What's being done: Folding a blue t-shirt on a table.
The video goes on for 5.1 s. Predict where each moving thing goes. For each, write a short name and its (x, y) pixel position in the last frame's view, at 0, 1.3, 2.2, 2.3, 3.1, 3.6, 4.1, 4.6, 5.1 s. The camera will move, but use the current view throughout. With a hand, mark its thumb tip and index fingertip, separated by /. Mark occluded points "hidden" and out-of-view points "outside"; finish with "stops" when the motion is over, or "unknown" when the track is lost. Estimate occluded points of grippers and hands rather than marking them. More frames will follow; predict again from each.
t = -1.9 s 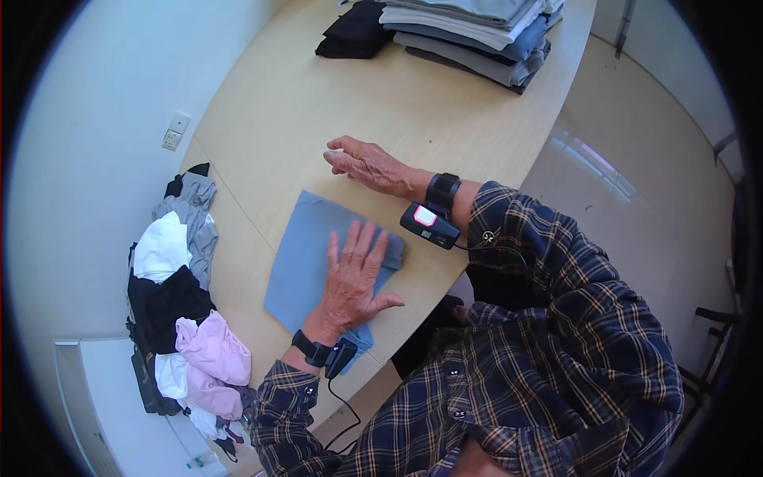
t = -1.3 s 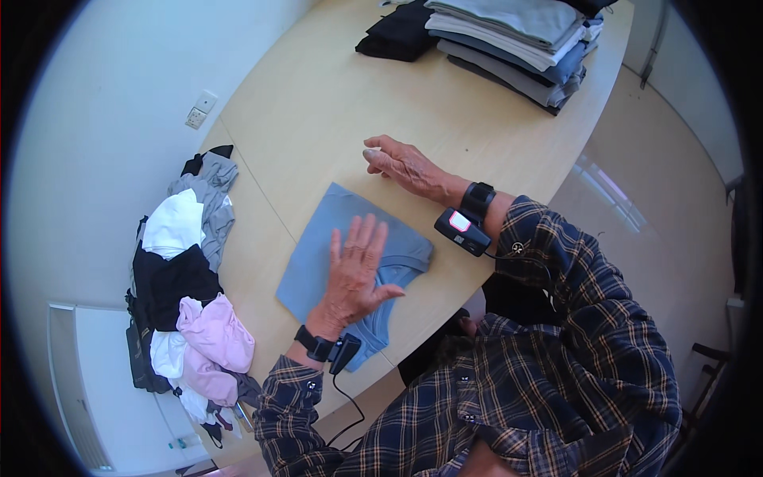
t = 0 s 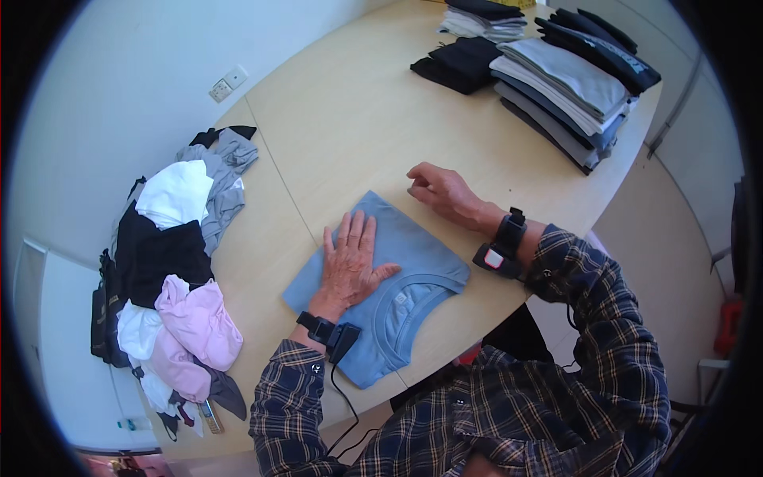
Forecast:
right hand: (408, 188)/(408, 178) (385, 188)/(387, 190) (384, 184)/(387, 184) (384, 183)/(387, 184) (393, 194)/(394, 194) (381, 196)/(382, 182) (412, 204)/(409, 181) (416, 255)/(402, 226) (371, 302)/(359, 268)

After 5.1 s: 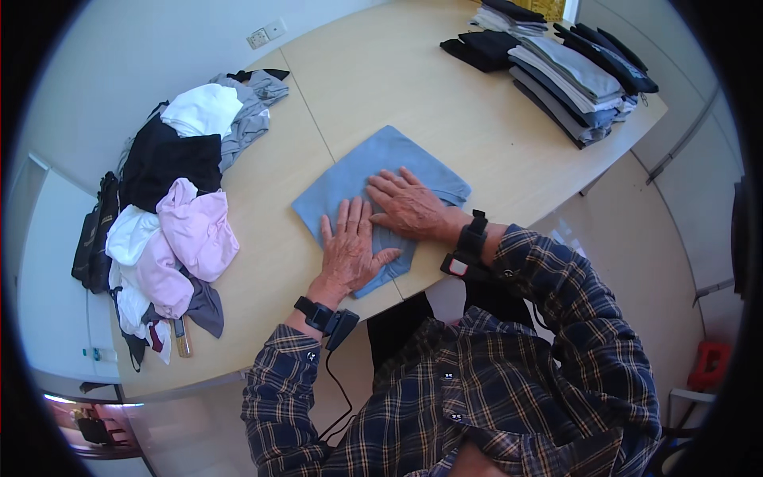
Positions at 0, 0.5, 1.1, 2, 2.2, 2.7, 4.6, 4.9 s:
blue t-shirt: (380, 205) (378, 206) (398, 221) (399, 221) (397, 219) (388, 223) (391, 211) (398, 208)
left hand: (395, 251)/(366, 204) (393, 247)/(367, 200) (358, 276)/(342, 231) (396, 259)/(383, 210) (391, 244)/(383, 203) (401, 246)/(390, 209) (432, 289)/(407, 231) (423, 283)/(403, 227)
right hand: (375, 221)/(370, 189) (401, 192)/(406, 155) (444, 228)/(449, 205) (411, 219)/(414, 174) (419, 222)/(425, 182) (410, 232)/(414, 201) (401, 214)/(399, 172) (420, 196)/(424, 154)

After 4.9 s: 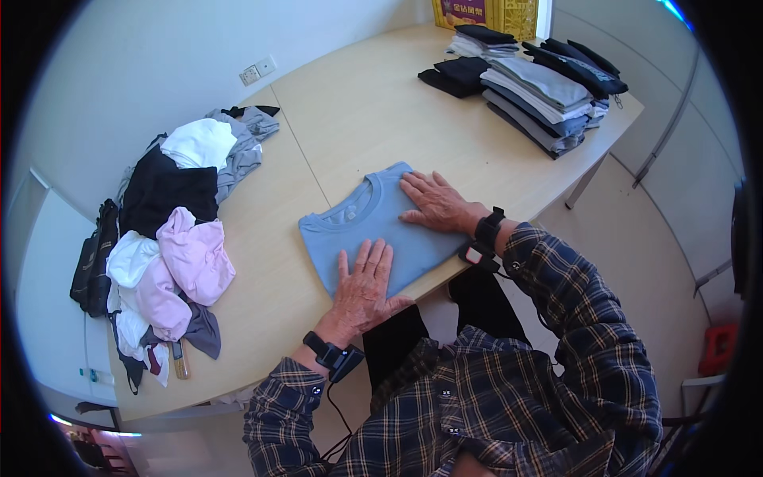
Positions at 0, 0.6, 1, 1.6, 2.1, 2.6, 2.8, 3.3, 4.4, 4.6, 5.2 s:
blue t-shirt: (381, 233) (377, 232) (382, 230) (380, 234) (384, 249) (385, 256) (385, 256) (383, 249) stops
left hand: (410, 301)/(387, 249) (335, 271)/(324, 241) (381, 275)/(361, 242) (383, 281)/(365, 244) (375, 258)/(352, 219) (369, 254)/(330, 220) (357, 255)/(315, 226) (392, 285)/(354, 241) (368, 299)/(335, 253) (392, 317)/(361, 265) (380, 337)/(347, 272)
right hand: (402, 220)/(404, 181) (431, 257)/(440, 232) (372, 273)/(363, 232) (417, 234)/(422, 192) (353, 249)/(354, 205) (371, 221)/(379, 181) (375, 216)/(387, 176) (361, 253)/(362, 208) (394, 265)/(393, 219) (373, 297)/(367, 253) (414, 273)/(408, 228)

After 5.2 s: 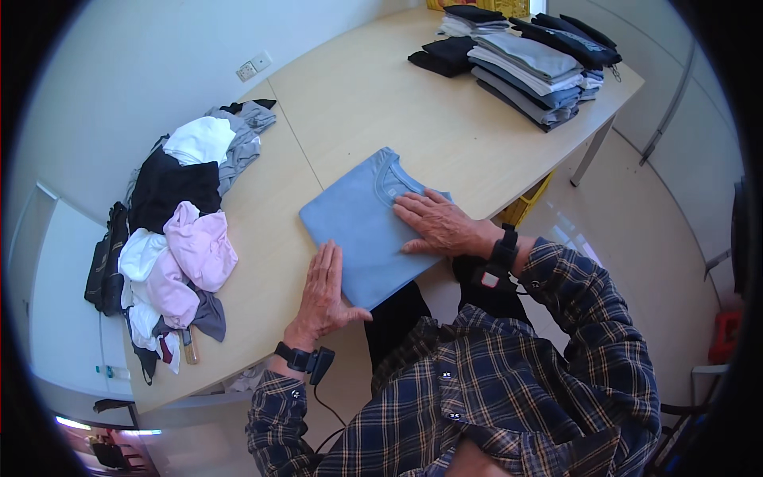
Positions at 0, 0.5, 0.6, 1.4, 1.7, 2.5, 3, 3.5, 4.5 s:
blue t-shirt: (376, 225) (378, 226) (381, 233) (387, 248) (387, 250) (366, 225) (365, 223) (364, 217) (357, 223)
left hand: (373, 313)/(340, 250) (368, 300)/(355, 249) (362, 296)/(356, 256) (351, 296)/(359, 272) (347, 297)/(352, 277) (321, 249)/(330, 256) (319, 244)/(328, 249) (368, 259)/(347, 216) (359, 266)/(335, 224)
right hand: (406, 249)/(399, 206) (409, 254)/(404, 209) (412, 262)/(406, 215) (459, 243)/(433, 227) (451, 249)/(429, 240) (404, 195)/(409, 203) (404, 192)/(414, 192) (402, 189)/(419, 185) (361, 224)/(362, 187)

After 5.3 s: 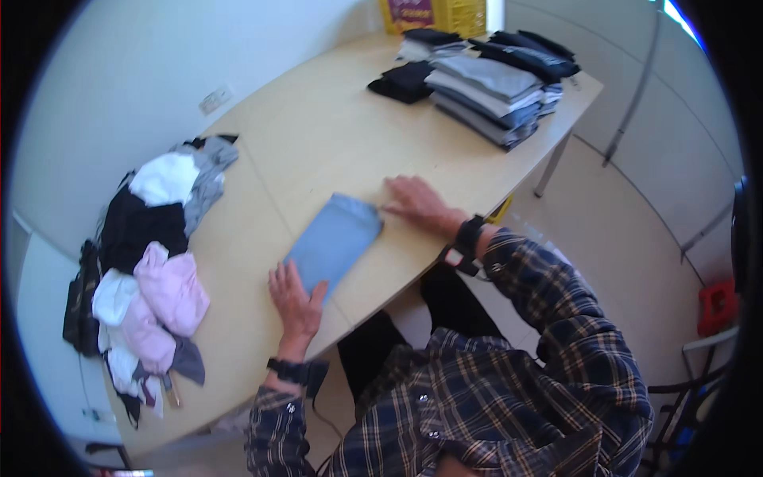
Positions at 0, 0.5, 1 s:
left hand: (325, 285)/(290, 264) (341, 287)/(323, 244) (351, 291)/(332, 250)

